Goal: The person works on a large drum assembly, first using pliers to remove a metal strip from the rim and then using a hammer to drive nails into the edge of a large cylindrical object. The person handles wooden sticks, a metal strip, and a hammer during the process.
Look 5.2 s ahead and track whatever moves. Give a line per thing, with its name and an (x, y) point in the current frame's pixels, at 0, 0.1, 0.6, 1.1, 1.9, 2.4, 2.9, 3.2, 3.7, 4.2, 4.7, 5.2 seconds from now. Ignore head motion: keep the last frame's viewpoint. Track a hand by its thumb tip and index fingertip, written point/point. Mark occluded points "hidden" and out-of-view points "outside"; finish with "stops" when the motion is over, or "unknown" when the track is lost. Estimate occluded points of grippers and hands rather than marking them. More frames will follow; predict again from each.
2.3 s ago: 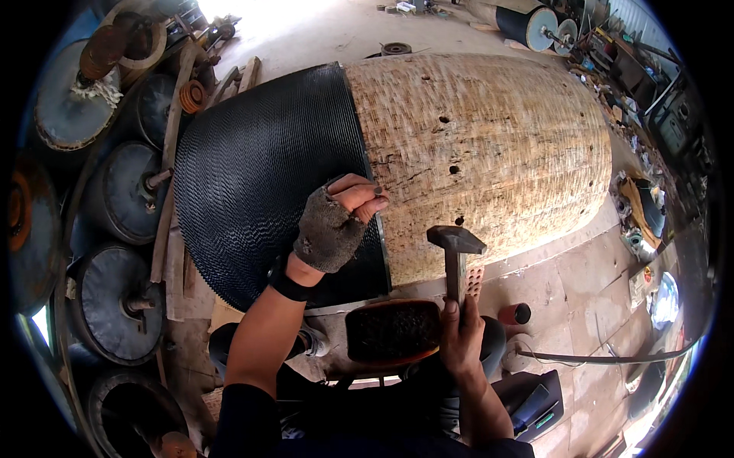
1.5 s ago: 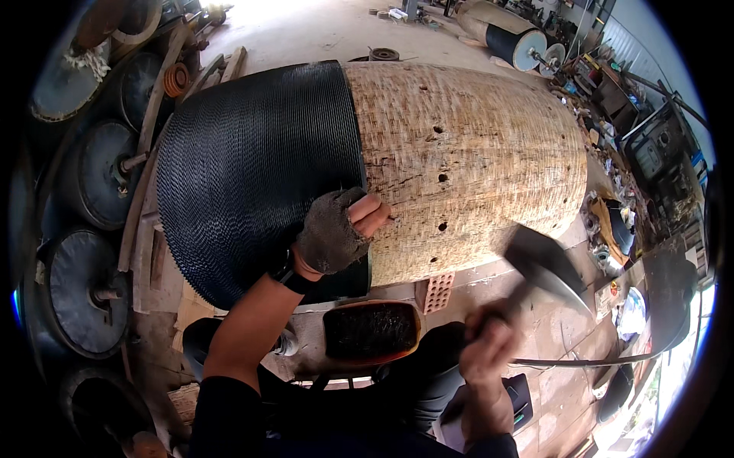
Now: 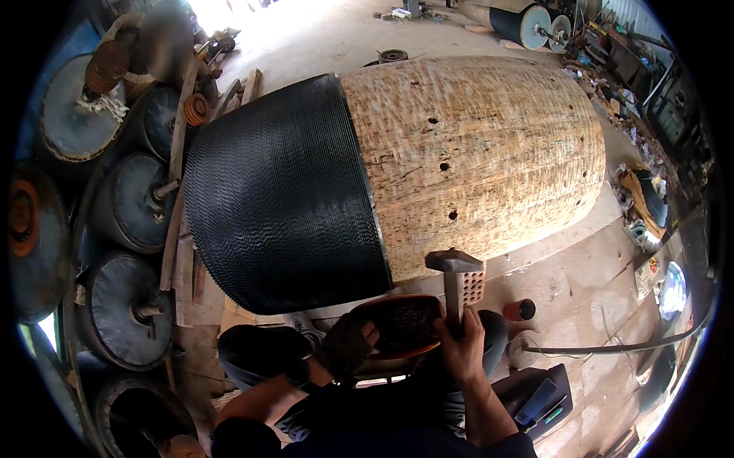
hammer with wooden handle: (454, 282) (434, 280) (425, 223) (412, 223) (414, 235) (421, 233) (418, 231) (443, 233) (446, 243) (459, 219) (443, 287) (410, 323)
left hand: (372, 344)/(376, 335) (377, 346)/(377, 341) (381, 344)/(379, 342) (375, 312)/(374, 306) (374, 216)/(375, 203) (380, 234)/(365, 204) (407, 352)/(402, 343) (410, 348)/(407, 345) (410, 345)/(406, 341) (412, 329)/(416, 315) (406, 347)/(406, 336) (266, 399)/(262, 405)
right hand: (441, 319)/(452, 318) (439, 318)/(450, 312) (428, 267)/(418, 273) (418, 260)/(407, 278) (417, 274)/(429, 260) (426, 271)/(434, 259) (428, 265)/(429, 269) (431, 266)/(433, 270) (436, 277)/(435, 282) (444, 261)/(446, 263) (450, 311)/(459, 301) (418, 344)/(421, 338)

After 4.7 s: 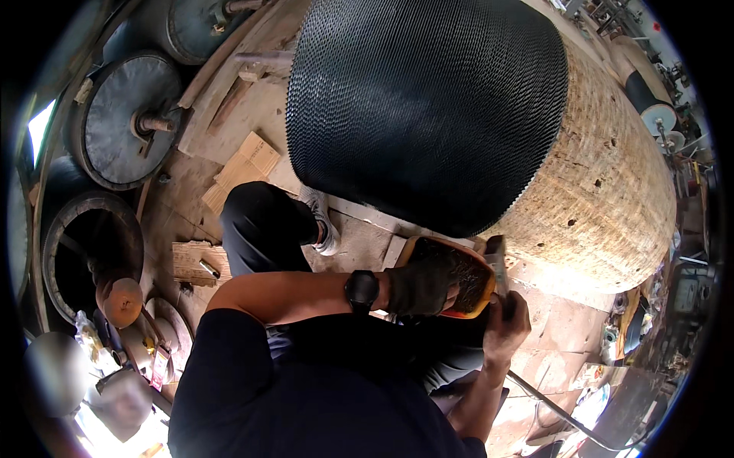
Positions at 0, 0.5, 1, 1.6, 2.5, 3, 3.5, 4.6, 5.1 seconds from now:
hammer with wooden handle: (499, 269) (459, 285) (468, 293) stops
black mesh pouch: hidden hidden hidden hidden (272, 354) (284, 361) (299, 352) (293, 360) (296, 352)
left hand: (438, 304)/(445, 294) (259, 289)/(251, 294) (271, 416)/(273, 410) (268, 423)/(268, 419) (281, 344)/(270, 338) (270, 344)/(262, 328) (298, 361)/(274, 322) (284, 347)/(290, 335) (289, 357)/(290, 329)
right hand: (497, 297)/(508, 293) (460, 311)/(468, 308) (377, 321)/(363, 320) (349, 375)/(352, 353) (414, 423)/(417, 414) (369, 345)/(375, 341) (327, 363)/(323, 321) (324, 365)/(322, 329) (317, 346)/(331, 319)

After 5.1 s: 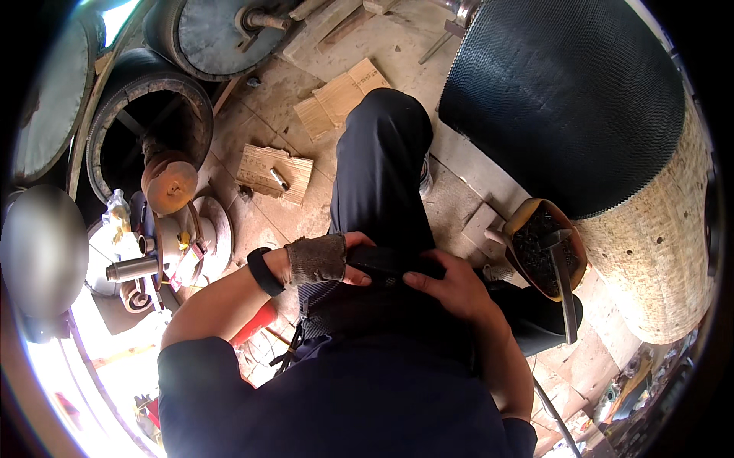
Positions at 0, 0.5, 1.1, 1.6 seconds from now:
black mesh pouch: (376, 282) (374, 283) (358, 288) (358, 288)
left hand: (371, 284)/(376, 255) (374, 272)/(376, 254) (382, 257)/(381, 252) (381, 246)/(381, 256)
right hand: (408, 280)/(424, 257) (407, 305)/(419, 246) (412, 299)/(386, 282) (412, 296)/(378, 283)

